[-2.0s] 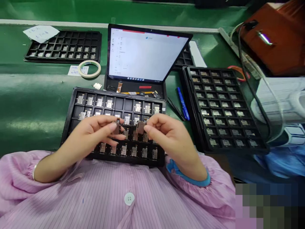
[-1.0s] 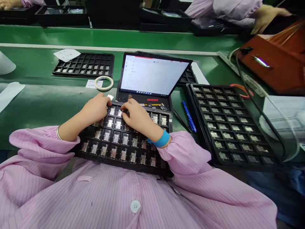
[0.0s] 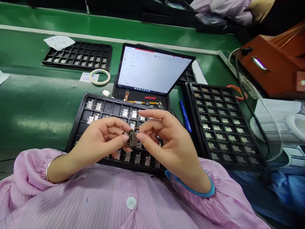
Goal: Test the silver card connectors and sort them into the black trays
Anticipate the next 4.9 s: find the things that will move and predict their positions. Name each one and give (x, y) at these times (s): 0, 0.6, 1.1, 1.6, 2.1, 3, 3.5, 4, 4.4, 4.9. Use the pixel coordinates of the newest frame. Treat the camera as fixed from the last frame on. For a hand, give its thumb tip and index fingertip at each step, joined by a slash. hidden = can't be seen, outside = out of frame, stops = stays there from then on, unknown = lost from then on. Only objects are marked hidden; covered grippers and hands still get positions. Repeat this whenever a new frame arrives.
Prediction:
silver card connector: (126, 137) (127, 139) (126, 139) (127, 140) (127, 138) (124, 137) (104, 106) (106, 109) stops
silver card connector: (134, 139) (135, 142) (136, 142) (138, 142) (137, 140) (134, 138) (124, 116) hidden hidden hidden
left hand: (132, 136)/(130, 131) (132, 138)/(131, 133) (128, 134)/(130, 131) (128, 137)/(133, 131) (126, 135)/(133, 129) (123, 131)/(130, 127) (106, 105)/(106, 102) (94, 99)/(95, 97) (91, 121)/(90, 105) (87, 116)/(87, 109)
right hand: (138, 133)/(138, 115) (139, 141)/(145, 147) (139, 143)/(147, 148) (141, 141)/(149, 148) (140, 138)/(146, 146) (137, 136)/(143, 144) (127, 117)/(131, 122) (111, 107)/(111, 108) (100, 107)/(100, 103) (101, 106)/(101, 104)

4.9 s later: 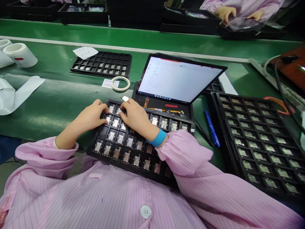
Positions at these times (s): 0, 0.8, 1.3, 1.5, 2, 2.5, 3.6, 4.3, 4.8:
silver card connector: (111, 109) (106, 109) (155, 148) (160, 152) (162, 155) (161, 154) (157, 151) (155, 152) (154, 152)
silver card connector: (119, 111) (181, 115) (168, 154) (170, 156) (172, 158) (170, 159) (166, 153) (162, 154) (161, 154)
left hand: (107, 121)/(107, 113) (110, 111)/(108, 109) (160, 146)/(157, 132) (165, 153)/(164, 142) (165, 155)/(163, 140) (166, 157)/(165, 143) (155, 146)/(163, 141) (153, 146)/(161, 141) (153, 145)/(161, 140)
right hand: (121, 112)/(121, 110) (178, 108)/(182, 111) (166, 149)/(165, 130) (168, 150)/(170, 131) (176, 157)/(178, 167) (175, 159)/(179, 169) (171, 152)/(176, 163) (169, 152)/(174, 162) (167, 153)/(173, 163)

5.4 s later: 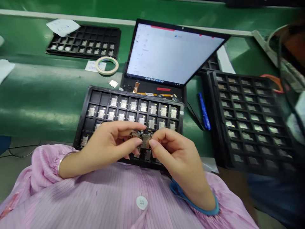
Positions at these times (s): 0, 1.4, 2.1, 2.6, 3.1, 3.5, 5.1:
silver card connector: (136, 137) (95, 99) stops
silver card connector: (146, 140) (105, 100) stops
silver card connector: (113, 83) (115, 83) (154, 171) (146, 197) (100, 166) hidden hidden
left hand: (143, 140)/(150, 130) (112, 87)/(116, 81) (159, 178)/(166, 174) (146, 190)/(150, 187) (98, 150)/(98, 149) (72, 129)/(74, 132) unknown
right hand: (150, 140)/(154, 150) (185, 146)/(184, 151) (163, 177)/(164, 183) (151, 189)/(155, 202) (193, 164)/(190, 166) (183, 154)/(183, 145) outside

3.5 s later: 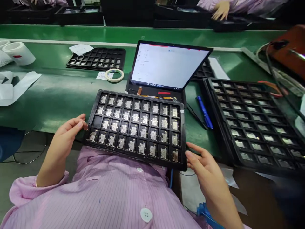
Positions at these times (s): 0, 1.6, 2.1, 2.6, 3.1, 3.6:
right hand: (186, 151)/(186, 144) outside outside (255, 162)/(233, 143) outside/(237, 144) (184, 224)/(187, 193)

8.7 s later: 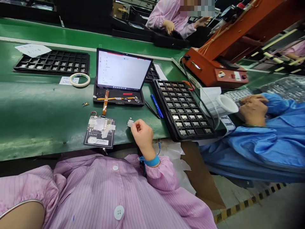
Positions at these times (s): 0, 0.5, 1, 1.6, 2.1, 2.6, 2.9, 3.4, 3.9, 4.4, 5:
right hand: (133, 125)/(134, 129) (133, 125)/(134, 130) (133, 127)/(133, 123) (130, 127)/(131, 120) (134, 128)/(133, 117) (131, 128)/(129, 121) (130, 127)/(128, 120) (133, 121)/(129, 110) (132, 121)/(131, 111) (135, 123)/(133, 108) (133, 124)/(134, 111)

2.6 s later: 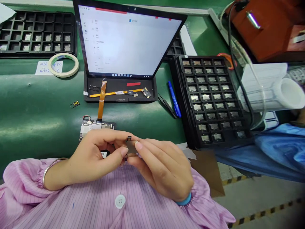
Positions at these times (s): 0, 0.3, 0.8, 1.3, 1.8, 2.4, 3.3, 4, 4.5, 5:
silver card connector: (131, 147) (130, 147) (128, 144) (128, 141) (129, 143) (131, 141) (125, 141) (128, 147) (125, 149) (126, 151)
left hand: (128, 149)/(141, 143) (127, 148)/(141, 140) (125, 147)/(130, 137) (131, 155)/(126, 134) (132, 152)/(129, 134) (130, 152)/(136, 133) (126, 140)/(125, 150) (129, 148)/(126, 156) (128, 154)/(127, 158) (125, 158)/(127, 159)
right hand: (131, 158)/(128, 149) (129, 158)/(126, 147) (133, 155)/(127, 142) (133, 145)/(132, 137) (138, 147)/(135, 138) (134, 149)/(137, 139) (121, 147)/(127, 138) (120, 153)/(120, 138) (120, 154)/(116, 139) (120, 154)/(114, 142)

